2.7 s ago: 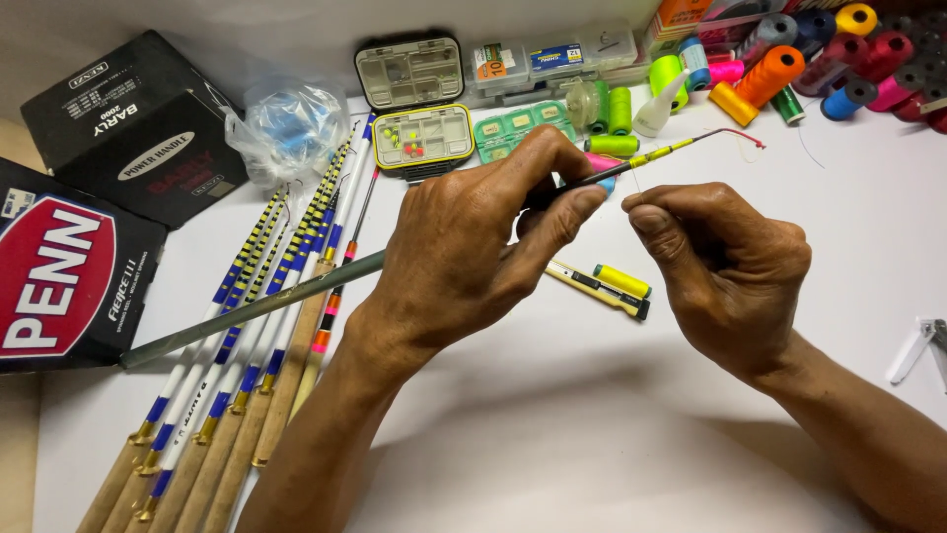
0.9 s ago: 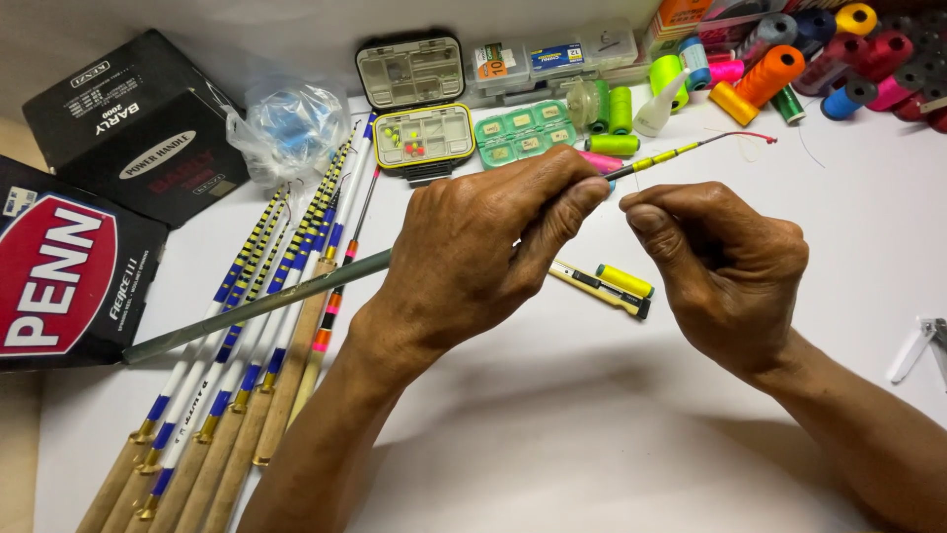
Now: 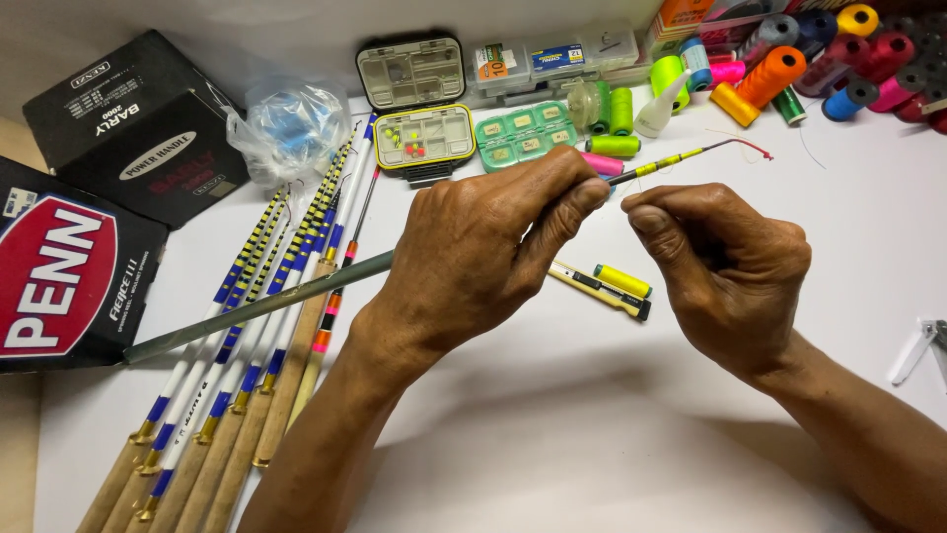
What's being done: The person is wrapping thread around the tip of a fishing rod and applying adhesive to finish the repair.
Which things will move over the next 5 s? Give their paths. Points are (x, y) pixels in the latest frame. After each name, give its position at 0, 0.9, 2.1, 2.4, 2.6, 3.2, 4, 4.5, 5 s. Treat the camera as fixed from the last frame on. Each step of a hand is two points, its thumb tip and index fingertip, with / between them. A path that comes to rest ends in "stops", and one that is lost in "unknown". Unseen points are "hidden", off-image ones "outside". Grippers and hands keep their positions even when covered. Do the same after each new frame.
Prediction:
left hand: (599, 194)/(582, 197) (600, 197)/(590, 191) (600, 197)/(588, 190) (597, 192)/(575, 187) (593, 189)/(570, 186) (597, 194)/(559, 182) (610, 206)/(581, 194) (604, 207)/(600, 169) (599, 205)/(624, 162)
right hand: (644, 212)/(639, 208) (643, 214)/(638, 207) (644, 213)/(641, 212) (646, 223)/(643, 219) (650, 229)/(646, 222) (658, 243)/(658, 235) (655, 221)/(651, 217) (651, 219)/(648, 215) (648, 216)/(643, 211)

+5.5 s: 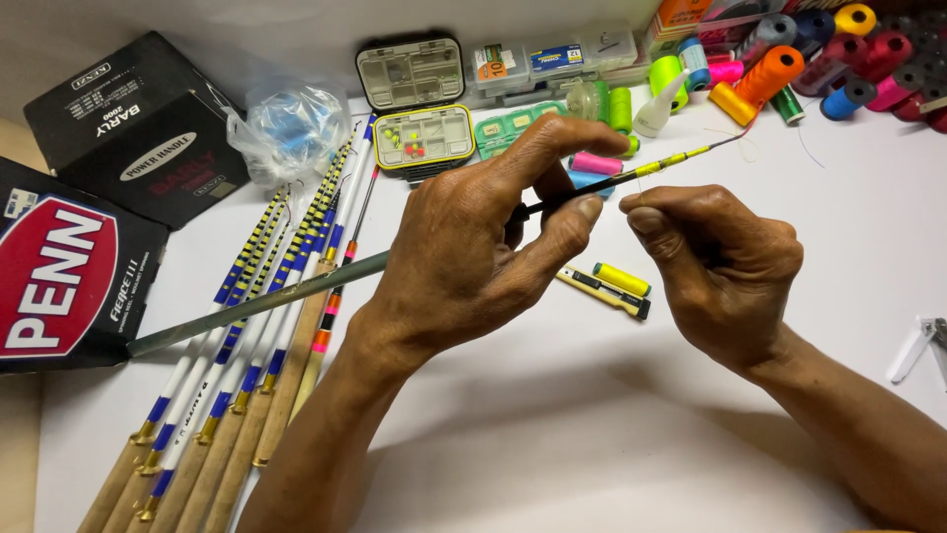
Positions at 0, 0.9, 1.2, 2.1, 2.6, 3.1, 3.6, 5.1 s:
dark fishing rod with yellow-banded tip: (374, 264) (368, 249) (361, 246) (341, 236) (316, 266) (319, 264) (330, 248) (349, 255)
pale yellow utility knife: (596, 287) (596, 287) (564, 268) (648, 198) (651, 215) (658, 238) (655, 277) (634, 202)
thin yellow thread strand: (638, 184) hidden hidden hidden hidden (587, 155) hidden (610, 155)
left hand: (591, 206)/(613, 151) (580, 169)/(617, 128) (580, 158)/(611, 121) (582, 122)/(593, 105) (573, 157)/(618, 135) (573, 150)/(613, 131) (567, 133)/(597, 112) (579, 168)/(607, 154)
right hand: (641, 215)/(639, 210) (590, 282)/(587, 264) (572, 279)/(575, 261) (673, 213)/(652, 185) (679, 230)/(654, 204) (660, 231)/(637, 216) (669, 290)/(636, 269) (647, 121)/(650, 136)

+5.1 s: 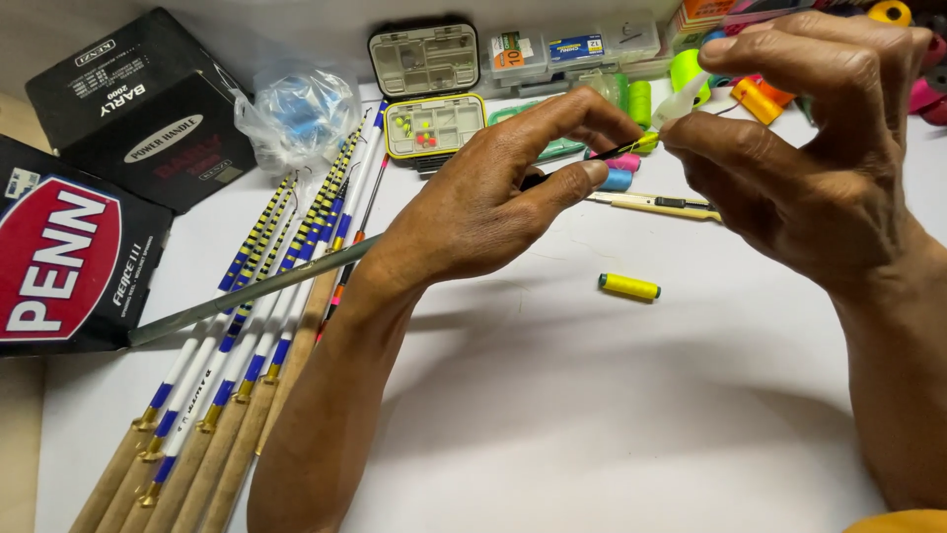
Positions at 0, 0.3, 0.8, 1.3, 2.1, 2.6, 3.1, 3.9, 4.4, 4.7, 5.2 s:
dark fishing rod with yellow-banded tip: (360, 250) (357, 249) (356, 250) (365, 245) (375, 240) stops
thin yellow thread strand: (636, 154) (633, 155) (631, 154) (632, 148) (632, 136) (633, 144) (651, 130) (643, 138) (640, 143) (650, 136) (654, 136)
left hand: (603, 167)/(632, 153) (604, 160)/(639, 148) (600, 162)/(636, 149) (594, 166)/(639, 142) (602, 157)/(636, 122) (612, 154)/(640, 122) (617, 148)/(647, 118) (618, 153)/(645, 123) (622, 161)/(650, 125) (616, 156)/(644, 120) (602, 154)/(635, 125)
right hand: (676, 120)/(677, 135) (711, 103)/(671, 138) (760, 97)/(761, 88) (764, 80)/(762, 76) (691, 154)/(707, 151) (634, 159)/(641, 162) (668, 132)/(662, 143) (656, 144)/(651, 157) (643, 156)/(648, 169) (655, 152)/(652, 169) (682, 134)/(672, 141)

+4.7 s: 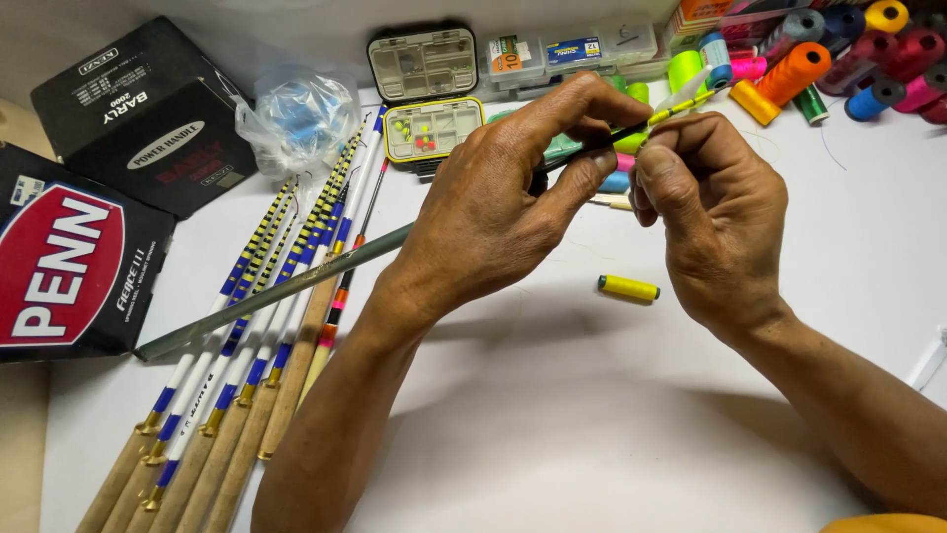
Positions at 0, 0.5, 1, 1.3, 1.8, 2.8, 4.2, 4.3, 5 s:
left hand: (612, 156)/(640, 120) (598, 154)/(631, 125) (608, 161)/(641, 123) (611, 159)/(641, 125) (627, 149)/(644, 126) (629, 155)/(652, 136) (631, 154)/(653, 135) (630, 153)/(652, 134) (630, 149)/(645, 129)
right hand: (652, 152)/(650, 169) (678, 134)/(669, 141) (665, 139)/(656, 157) (660, 141)/(654, 159) (663, 139)/(653, 158) (663, 148)/(643, 150) (656, 150)/(656, 176) (654, 150)/(659, 182) (650, 161)/(647, 152)

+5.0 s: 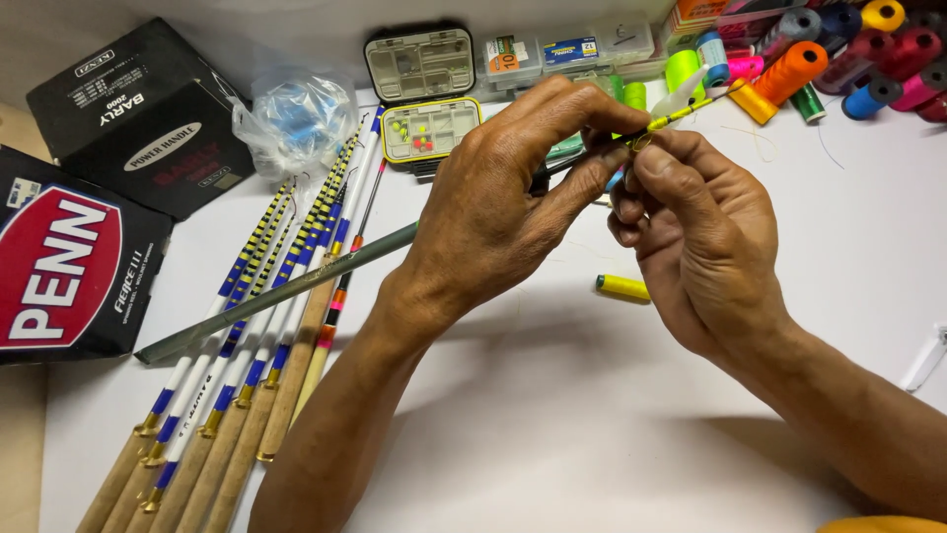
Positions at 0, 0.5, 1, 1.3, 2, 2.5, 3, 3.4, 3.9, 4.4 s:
thin yellow thread strand: (639, 141) (645, 138) (663, 132) (670, 135) (660, 144) (643, 151) (649, 147) (711, 109) (717, 110) (726, 129)
left hand: (626, 150)/(640, 129) (630, 154)/(644, 131) (638, 154)/(651, 129) (642, 157)/(659, 122) (640, 154)/(666, 121) (635, 150)/(658, 125) (633, 157)/(660, 128) (628, 149)/(656, 116) (626, 157)/(657, 130) (641, 192)/(672, 163)
right hand: (647, 161)/(643, 152) (653, 155)/(648, 168) (672, 146)/(664, 161) (659, 156)/(660, 159) (659, 166)/(649, 155) (632, 195)/(627, 204) (645, 184)/(642, 197) (739, 117)/(728, 103) (742, 99)/(752, 117) (767, 97)/(764, 89)

